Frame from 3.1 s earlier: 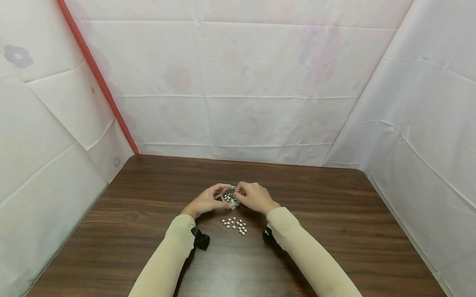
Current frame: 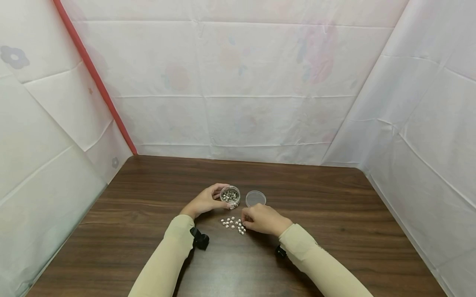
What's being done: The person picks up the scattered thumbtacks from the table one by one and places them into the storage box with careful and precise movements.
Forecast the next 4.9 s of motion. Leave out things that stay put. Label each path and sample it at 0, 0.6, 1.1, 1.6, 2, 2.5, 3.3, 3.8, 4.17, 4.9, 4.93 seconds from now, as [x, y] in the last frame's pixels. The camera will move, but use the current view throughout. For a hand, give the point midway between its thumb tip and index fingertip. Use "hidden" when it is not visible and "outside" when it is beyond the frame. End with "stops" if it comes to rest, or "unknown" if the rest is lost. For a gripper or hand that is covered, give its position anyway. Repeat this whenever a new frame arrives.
silver thumbtack: [242, 223] [243, 221] [243, 220] [241, 213] [239, 206] [237, 200] [232, 195] [230, 194] [229, 195] hidden hidden
right hand: [238, 225] [238, 224] [237, 222] [236, 214] [233, 207] [231, 202] [226, 196] [224, 196] [223, 196] [226, 200] [227, 201]

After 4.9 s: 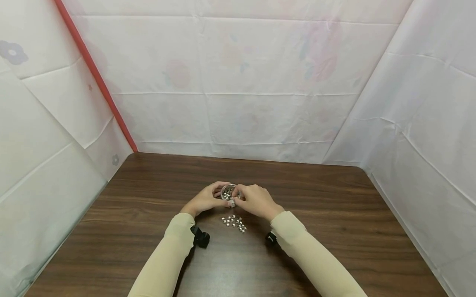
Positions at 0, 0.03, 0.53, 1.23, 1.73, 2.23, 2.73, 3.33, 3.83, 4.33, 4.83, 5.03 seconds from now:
silver thumbtack: [245, 228] [245, 228] [245, 228] [245, 228] [245, 228] [246, 229] [245, 229] [246, 229] [246, 228] [247, 226] [248, 218] [247, 214]
right hand: [227, 198] [227, 199] [234, 209] [242, 222] [243, 227] [240, 230] [240, 229] [242, 227] [243, 227] [244, 224] [243, 215] [242, 213]

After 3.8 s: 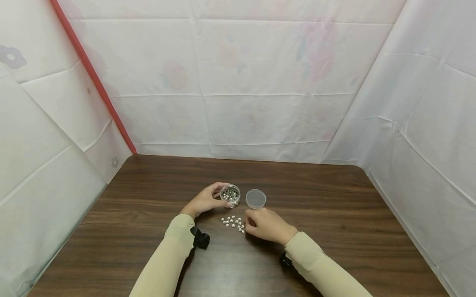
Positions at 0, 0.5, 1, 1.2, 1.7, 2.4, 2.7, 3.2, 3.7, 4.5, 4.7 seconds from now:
silver thumbtack: [245, 229] [246, 226] [247, 218] [246, 214] [242, 203] [238, 194] [236, 193] [232, 192] [231, 193] hidden hidden
right hand: [242, 227] [243, 224] [242, 215] [241, 213] [237, 203] [232, 195] [229, 194] [226, 193] [225, 193] [236, 204] [237, 209]

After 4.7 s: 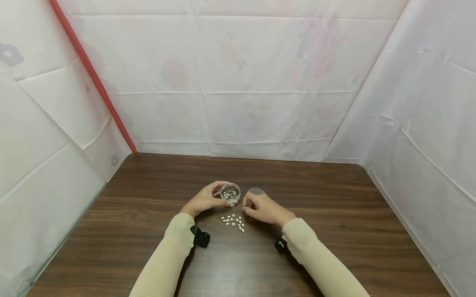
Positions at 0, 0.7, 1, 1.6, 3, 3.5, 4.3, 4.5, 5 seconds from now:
silver thumbtack: [242, 230] [242, 230] [242, 230] [242, 231] [245, 223] [242, 204] [236, 193] [234, 192] [231, 192]
right hand: [237, 209] [238, 231] [237, 231] [237, 233] [239, 224] [235, 206] [229, 194] [227, 193] [225, 193]

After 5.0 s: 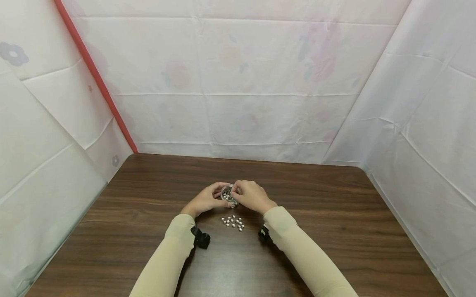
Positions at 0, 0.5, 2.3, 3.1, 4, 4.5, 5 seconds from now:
right hand: [226, 194] [225, 194] [237, 225] [238, 228] [238, 228] [238, 227] [238, 223]

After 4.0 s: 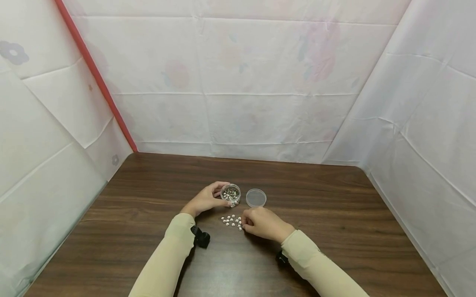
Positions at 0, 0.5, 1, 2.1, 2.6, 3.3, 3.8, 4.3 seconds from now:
silver thumbtack: [243, 226] [243, 226] [243, 221] [239, 199] [235, 193] [231, 190] [230, 190] hidden
right hand: [238, 227] [238, 226] [238, 223] [232, 200] [229, 194] [225, 191] [224, 190] [230, 197]

